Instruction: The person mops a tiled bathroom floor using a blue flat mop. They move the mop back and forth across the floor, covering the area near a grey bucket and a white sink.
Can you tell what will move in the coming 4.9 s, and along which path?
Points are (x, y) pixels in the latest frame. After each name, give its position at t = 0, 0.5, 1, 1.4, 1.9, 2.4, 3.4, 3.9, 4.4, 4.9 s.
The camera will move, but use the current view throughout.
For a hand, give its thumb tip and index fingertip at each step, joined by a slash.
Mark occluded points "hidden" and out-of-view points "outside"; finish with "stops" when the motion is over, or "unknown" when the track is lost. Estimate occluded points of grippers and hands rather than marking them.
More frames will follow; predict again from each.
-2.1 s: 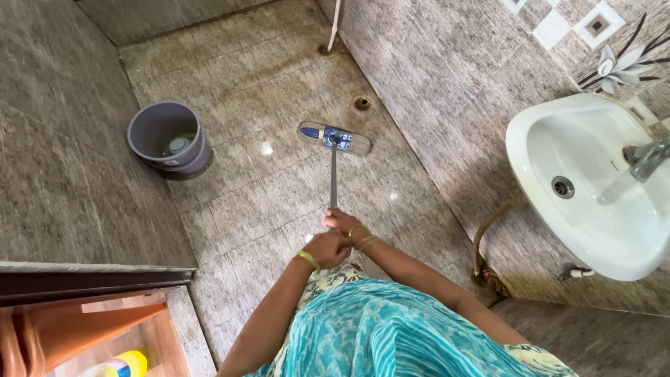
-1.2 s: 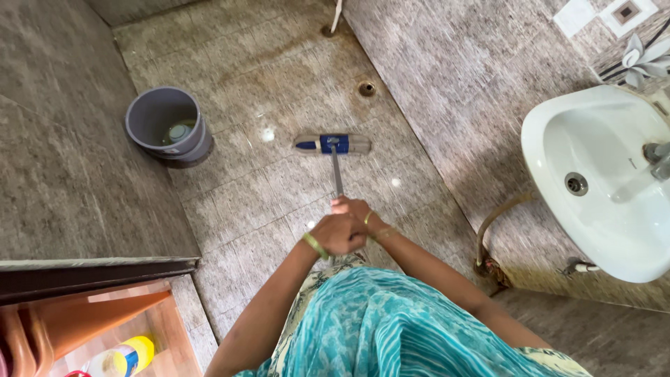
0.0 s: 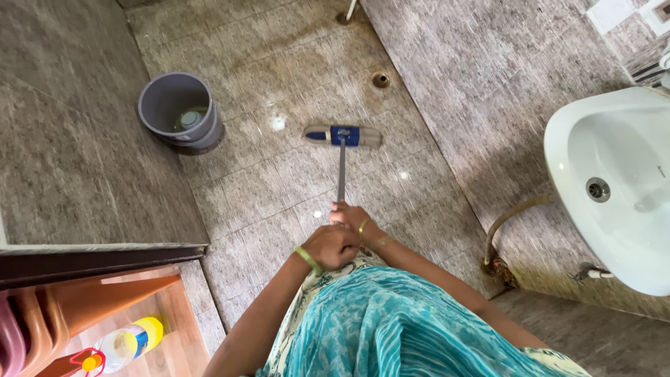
blue flat mop with grey handle: (343, 137) (346, 122) (349, 160) (348, 120) (340, 141) (302, 154) (314, 149) (283, 122) (270, 177) (239, 211)
left hand: (351, 252)/(348, 251) (345, 248)/(342, 249) (359, 268)/(361, 271) (346, 236)/(345, 237) (310, 270)/(309, 273) (350, 255)/(353, 256) (373, 250)/(372, 255) (354, 209)/(354, 210) (342, 294)/(340, 294) (327, 289)/(328, 283)
right hand: (336, 225)/(336, 224) (332, 222)/(331, 218) (335, 254)/(336, 245) (334, 214)/(330, 209) (307, 246)/(306, 244) (322, 247)/(321, 241) (341, 245)/(339, 239) (325, 203)/(317, 199) (314, 283)/(313, 269) (296, 273)/(298, 265)

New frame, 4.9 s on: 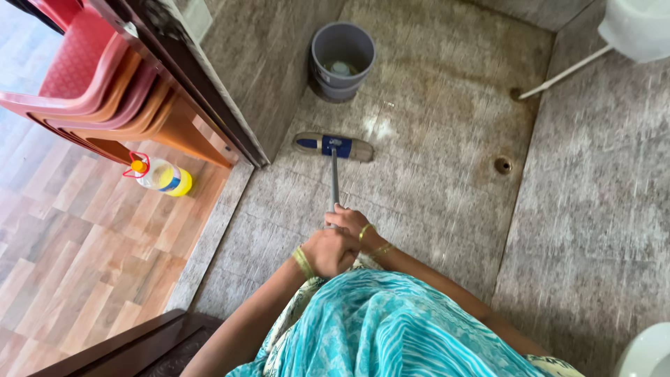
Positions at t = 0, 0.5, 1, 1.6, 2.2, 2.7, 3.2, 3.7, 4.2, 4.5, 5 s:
blue flat mop with grey handle: (334, 148) (343, 110) (331, 161) (338, 109) (347, 160) (359, 131) (361, 137) (358, 145) (368, 119) (366, 149) (394, 137)
left hand: (349, 259)/(352, 257) (343, 236)/(341, 239) (348, 298)/(346, 292) (355, 227)/(352, 229) (359, 291)/(362, 291) (358, 233)/(356, 234) (359, 259)/(356, 259) (361, 252)/(362, 251) (363, 242)/(359, 243) (364, 266)/(365, 264) (366, 226)/(369, 233)
right hand: (328, 230)/(333, 225) (329, 206)/(327, 209) (330, 261)/(320, 255) (337, 200)/(338, 203) (338, 258)/(340, 253) (349, 208)/(346, 207) (347, 231)/(345, 226) (341, 223)/(344, 220) (351, 212)/(350, 210) (347, 233)/(349, 230) (357, 204)/(361, 210)

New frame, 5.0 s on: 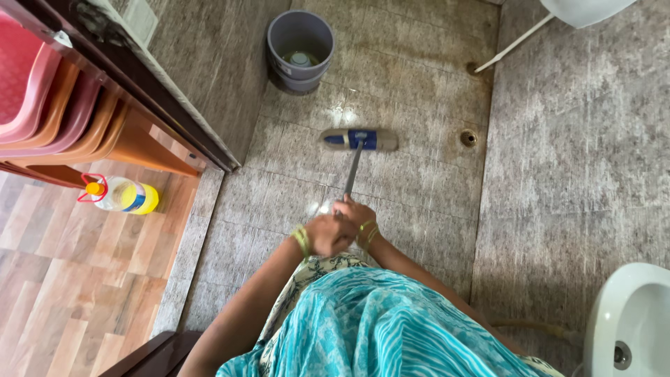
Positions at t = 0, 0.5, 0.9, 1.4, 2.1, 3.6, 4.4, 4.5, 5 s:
blue flat mop with grey handle: (360, 141) (378, 120) (386, 155) (419, 118) (435, 156) (470, 169) (473, 201) (475, 205) (504, 200)
left hand: (343, 237)/(347, 244) (364, 251)/(359, 251) (373, 278)/(376, 277) (370, 224)/(368, 226) (375, 274)/(373, 271) (385, 250)/(379, 253) (372, 283)/(367, 279) (373, 291)/(369, 286) (385, 253)/(383, 253)
right hand: (332, 213)/(338, 218) (356, 219)/(357, 215) (358, 240)/(362, 235) (374, 200)/(372, 193) (376, 238)/(378, 234) (395, 224)/(398, 222) (375, 246)/(379, 243) (376, 252)/(384, 251) (400, 232)/(401, 229)

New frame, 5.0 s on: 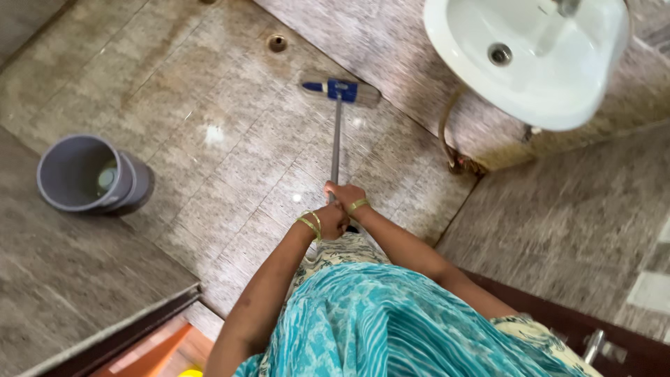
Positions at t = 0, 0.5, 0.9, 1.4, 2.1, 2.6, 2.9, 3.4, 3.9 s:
blue flat mop with grey handle: (340, 92) (375, 105) (406, 124) (412, 105) (437, 155) (440, 125) (440, 151) (455, 182) (467, 151)
left hand: (341, 230)/(340, 232) (339, 261)/(341, 262) (353, 278)/(354, 278) (339, 249)/(339, 253) (390, 303)/(385, 299) (369, 257)/(368, 259) (367, 288)/(363, 287) (379, 287)/(380, 289) (372, 256)/(366, 253)
right hand: (331, 198)/(329, 196) (330, 222)/(329, 217) (340, 237)/(341, 231) (338, 214)/(339, 208) (372, 249)/(372, 241) (370, 216)/(369, 210) (365, 239)/(367, 231) (370, 242)/(371, 243) (373, 213)/(373, 216)

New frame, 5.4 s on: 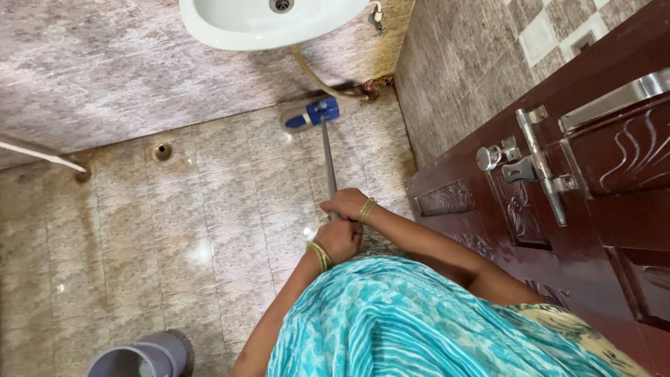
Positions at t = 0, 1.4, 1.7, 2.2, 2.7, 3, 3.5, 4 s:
blue flat mop with grey handle: (322, 112) (307, 119) (312, 127) (299, 98) (298, 117) (286, 129) (280, 95) (260, 143)
left hand: (358, 234)/(357, 239) (345, 237)/(346, 237) (364, 245)/(355, 241) (335, 210)/(334, 210) (324, 238)/(329, 238) (324, 238)/(332, 233) (330, 222)/(329, 223) (320, 259)/(326, 249)
right hand: (329, 212)/(334, 215) (324, 208)/(323, 209) (334, 218)/(332, 216) (318, 186)/(318, 187) (306, 214)/(313, 219) (311, 223)/(308, 219) (309, 196)/(310, 196) (298, 240)/(298, 243)

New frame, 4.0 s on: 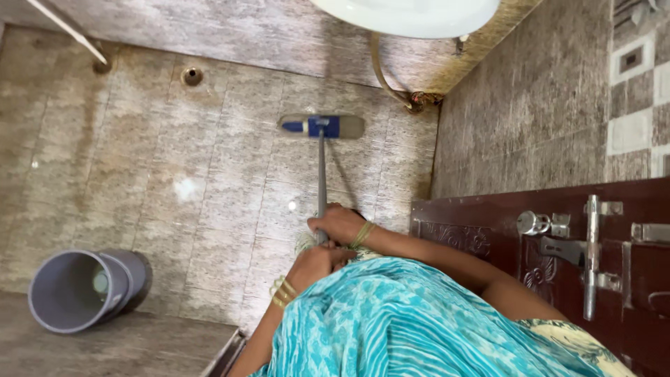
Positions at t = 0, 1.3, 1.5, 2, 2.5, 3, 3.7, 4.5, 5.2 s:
blue flat mop with grey handle: (322, 128) (249, 142) (240, 166) (235, 146) (243, 140) (312, 183) (341, 112) (376, 150) (378, 131)
left hand: (345, 263)/(352, 255) (343, 233)/(343, 230) (341, 238)/(342, 238) (332, 219)/(330, 220) (335, 238)/(328, 240) (379, 282)/(377, 280) (377, 241)/(374, 240) (388, 257)/(389, 256) (385, 249)/(388, 246)
right hand: (321, 234)/(318, 236) (309, 216)/(310, 219) (310, 229)/(307, 229) (303, 207)/(300, 208) (304, 214)/(304, 213) (342, 253)/(337, 243) (353, 199)/(349, 196) (366, 221)/(363, 218) (360, 205)/(361, 218)

